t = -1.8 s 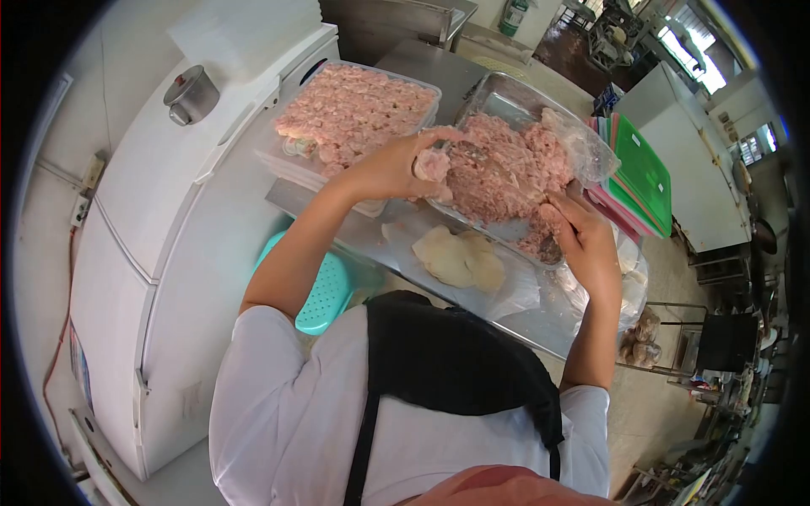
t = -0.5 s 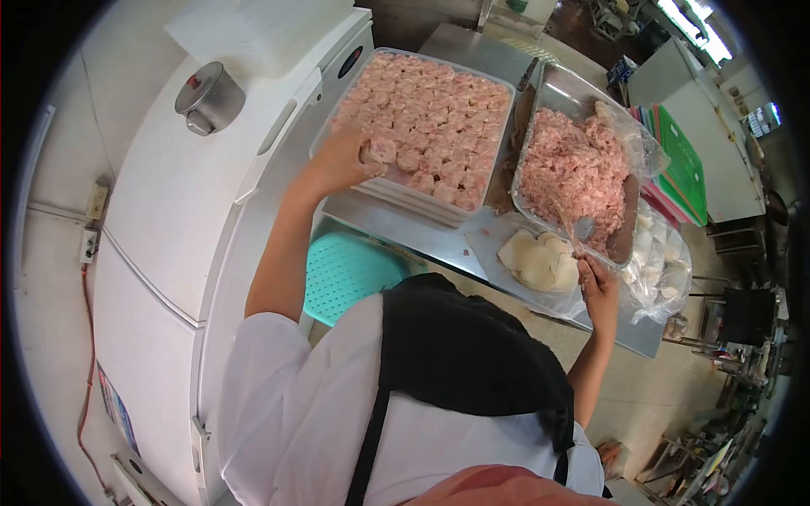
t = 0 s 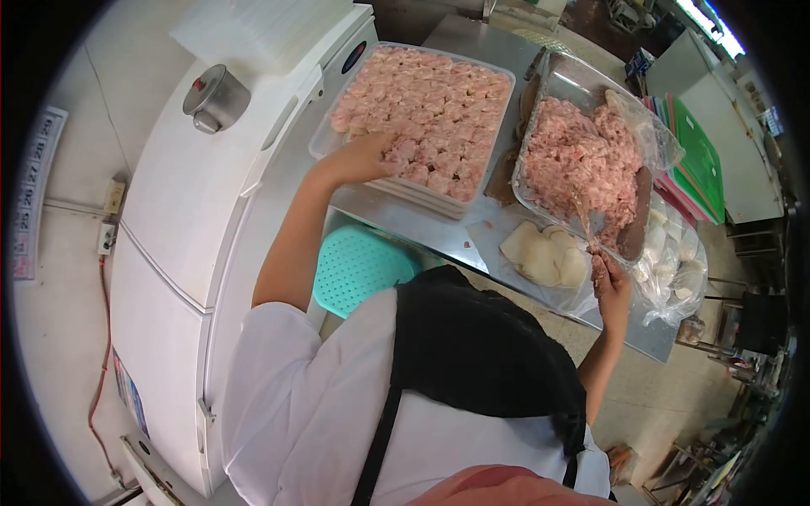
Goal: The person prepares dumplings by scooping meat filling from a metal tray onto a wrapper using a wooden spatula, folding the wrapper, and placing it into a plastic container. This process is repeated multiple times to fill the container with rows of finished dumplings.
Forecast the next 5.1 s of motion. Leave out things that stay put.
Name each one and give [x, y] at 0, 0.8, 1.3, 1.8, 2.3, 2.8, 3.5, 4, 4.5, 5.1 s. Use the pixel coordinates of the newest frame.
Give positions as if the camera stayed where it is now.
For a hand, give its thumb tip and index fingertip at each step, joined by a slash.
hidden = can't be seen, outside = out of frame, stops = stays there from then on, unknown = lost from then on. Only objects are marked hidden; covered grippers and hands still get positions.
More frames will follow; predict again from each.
wooden spatula: [585, 220] [619, 248] [636, 253] [624, 249] [607, 227] [644, 219] [634, 206] [642, 209] [662, 224] [640, 222]
round dumpling wrapper: hidden hidden [586, 269] [582, 262] [585, 176] [595, 173] [597, 171] [612, 171] [627, 192] [602, 192]
left hand: [388, 164]/[403, 128] [570, 235]/[582, 217] [587, 282]/[583, 276] [574, 242]/[574, 244] [580, 171]/[591, 163] [589, 152]/[596, 153] [580, 137]/[601, 142] [612, 135]/[620, 146] [631, 219]/[642, 189] [606, 214]/[611, 191]
right hand: [595, 260]/[593, 254] [641, 260]/[641, 262] [661, 259]/[660, 261] [645, 251]/[646, 255] [627, 239]/[623, 248] [656, 229]/[642, 235] [649, 239]/[650, 229] [650, 246]/[651, 230] [675, 264]/[669, 250] [652, 246]/[649, 231]

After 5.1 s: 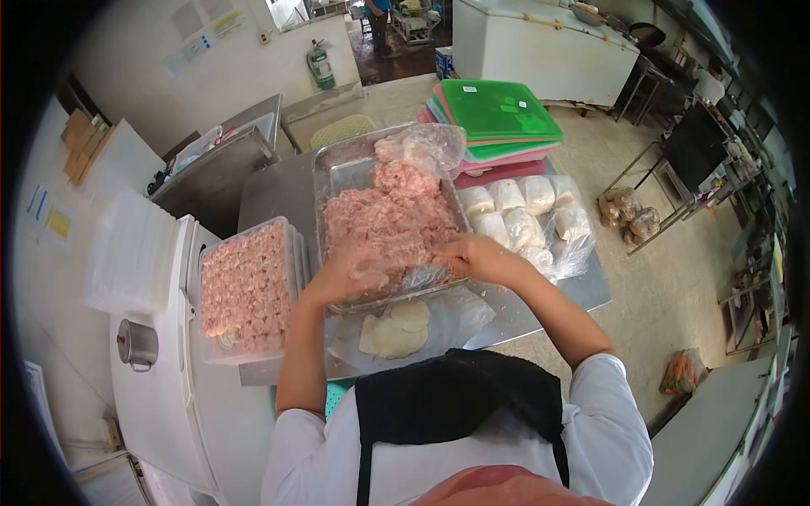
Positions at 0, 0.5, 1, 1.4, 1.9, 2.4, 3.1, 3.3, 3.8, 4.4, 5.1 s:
wooden spatula: [415, 257] [429, 243] [429, 254] [453, 268] [404, 277] [334, 317] [313, 353] [316, 346] [347, 329] [325, 336] [350, 341]
round dumpling wrapper: [364, 267] [351, 261] [378, 263] [407, 274] [357, 289] [294, 317] [284, 345] [282, 338] [293, 324] stops
left hand: [380, 280]/[374, 257] [365, 269]/[351, 233] [397, 272]/[385, 252] [436, 290]/[422, 263] [383, 298]/[373, 275] [312, 322]/[303, 299] [303, 358]/[294, 334] [301, 353]/[290, 325] [309, 337]/[304, 317] [307, 328]/[295, 314] [310, 325]/[295, 311]
right hand: [442, 265]/[435, 253] [452, 247]/[449, 239] [459, 261]/[455, 249] [484, 267]/[473, 256] [450, 284]/[445, 268] [373, 328]/[373, 310] [346, 364]/[346, 347] [356, 359]/[357, 343] [378, 353]/[380, 343] [356, 362]/[359, 352] [382, 372]/[385, 359]

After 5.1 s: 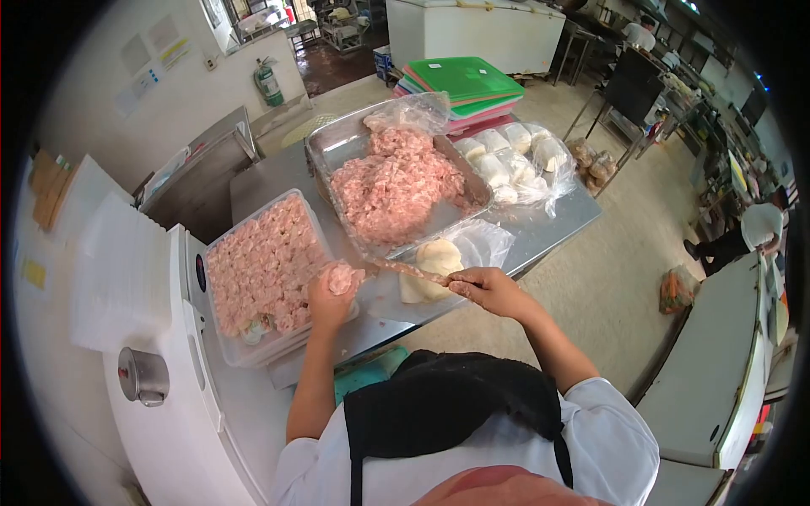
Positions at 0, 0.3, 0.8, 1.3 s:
left hand: [358, 275]/[337, 266] [349, 273]/[335, 266] [370, 282]/[355, 260] [375, 298]/[362, 275]

